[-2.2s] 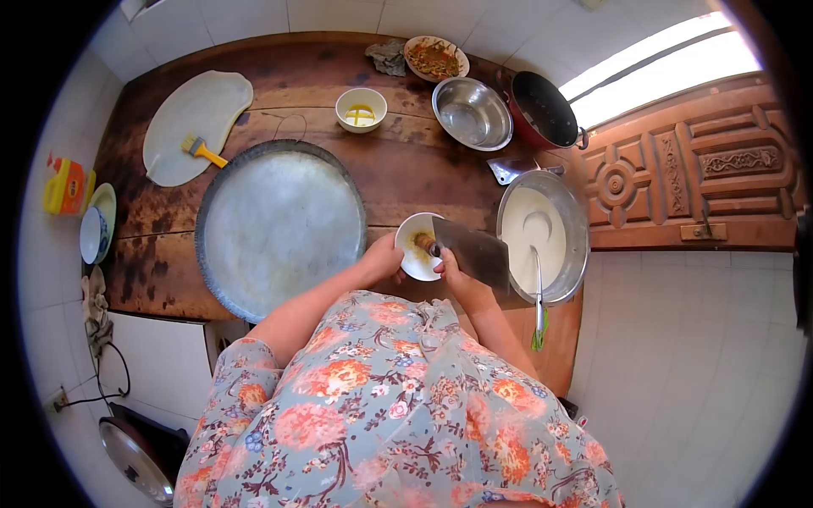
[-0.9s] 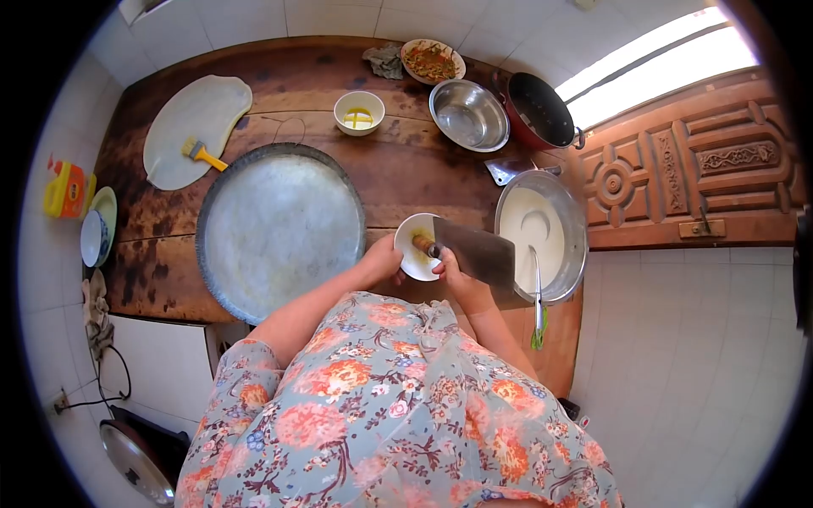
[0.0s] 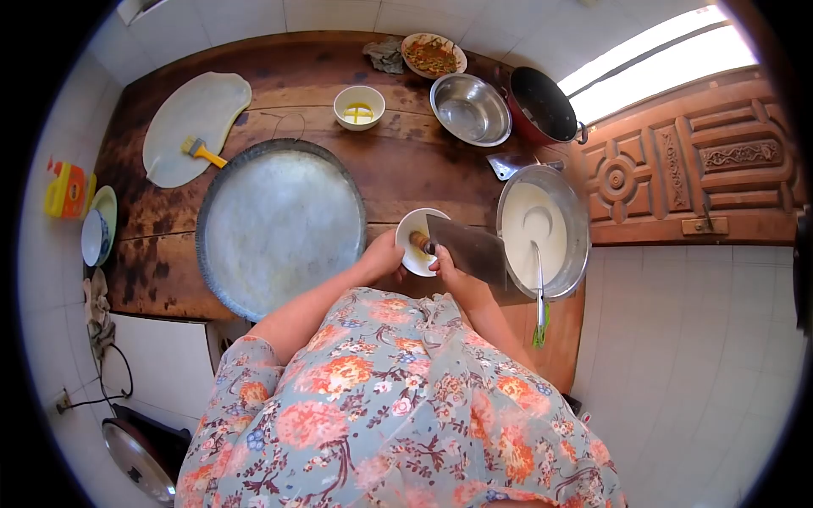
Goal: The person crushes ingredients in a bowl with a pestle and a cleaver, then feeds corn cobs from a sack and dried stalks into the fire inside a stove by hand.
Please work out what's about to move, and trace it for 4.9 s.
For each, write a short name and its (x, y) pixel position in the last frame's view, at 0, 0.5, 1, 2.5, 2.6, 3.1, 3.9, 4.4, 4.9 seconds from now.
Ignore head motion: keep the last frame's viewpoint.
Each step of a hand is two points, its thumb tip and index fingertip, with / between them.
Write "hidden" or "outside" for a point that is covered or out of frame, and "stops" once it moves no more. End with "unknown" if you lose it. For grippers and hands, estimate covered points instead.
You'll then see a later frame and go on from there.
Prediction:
cleaver with wooden handle: (464, 249) (479, 254) (464, 255) (461, 252) (474, 248) (468, 250) (470, 250) (477, 243) (483, 252)

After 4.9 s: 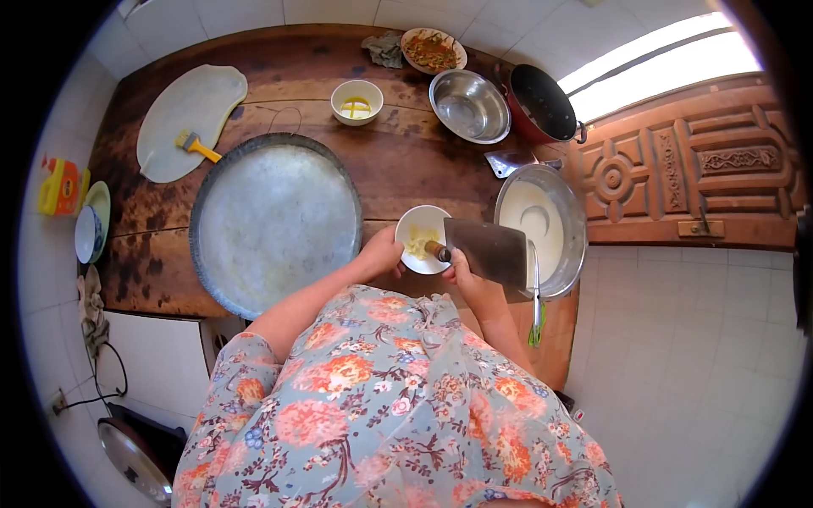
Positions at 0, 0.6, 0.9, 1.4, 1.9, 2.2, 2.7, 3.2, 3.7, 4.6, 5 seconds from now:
cleaver with wooden handle: (481, 251) (475, 254) (476, 253) (477, 251) (480, 247) (481, 249) (478, 251) (481, 251) (471, 248) (463, 258) (473, 256)
left hand: (401, 246)/(413, 241) (403, 236)/(410, 233) (401, 233)/(404, 232) (401, 241)/(407, 231) (403, 238)/(409, 229) (403, 240)/(409, 231) (402, 240)/(410, 231) (402, 238)/(408, 230) (406, 226)/(408, 220) (396, 241)/(403, 238) (397, 241)/(403, 237)

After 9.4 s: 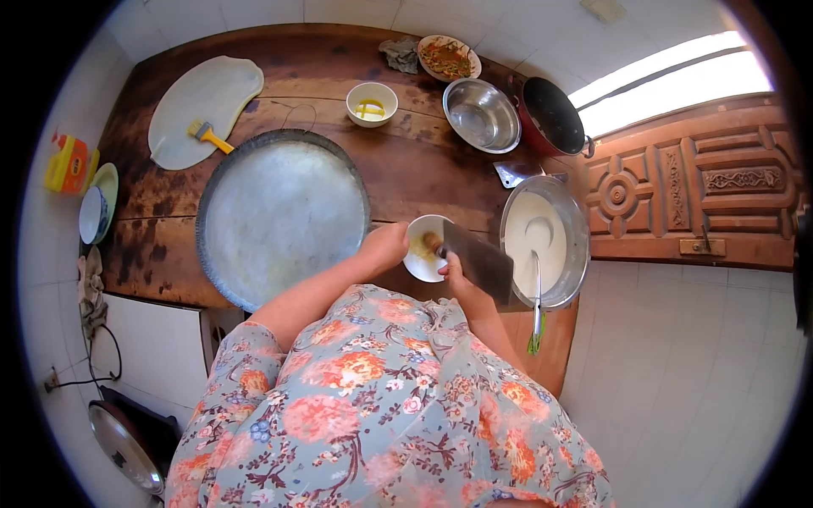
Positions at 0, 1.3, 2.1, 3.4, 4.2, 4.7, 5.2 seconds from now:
cleaver with wooden handle: (474, 260) (490, 272) (485, 261) (484, 263) (481, 261) (482, 258) (475, 256)

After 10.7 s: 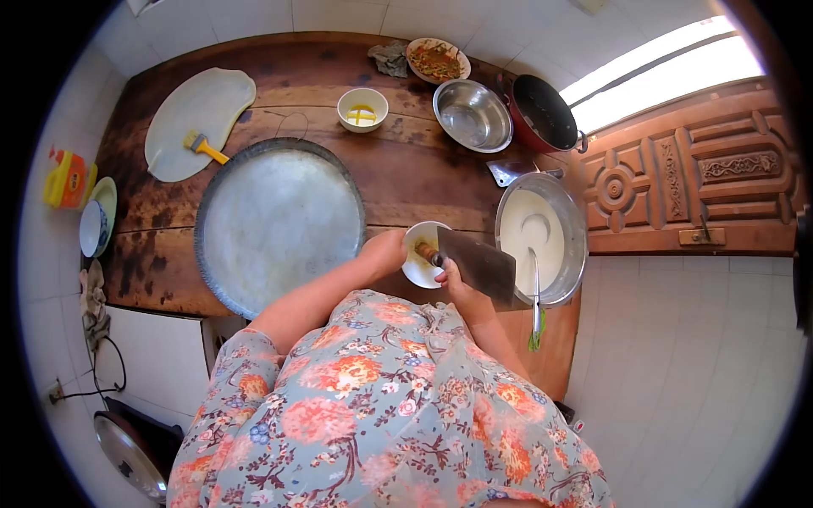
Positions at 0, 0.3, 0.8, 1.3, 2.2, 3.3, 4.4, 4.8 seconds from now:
cleaver with wooden handle: (473, 263) (478, 267) (475, 265) (478, 265) (475, 271) (464, 267) (472, 264) (490, 268)

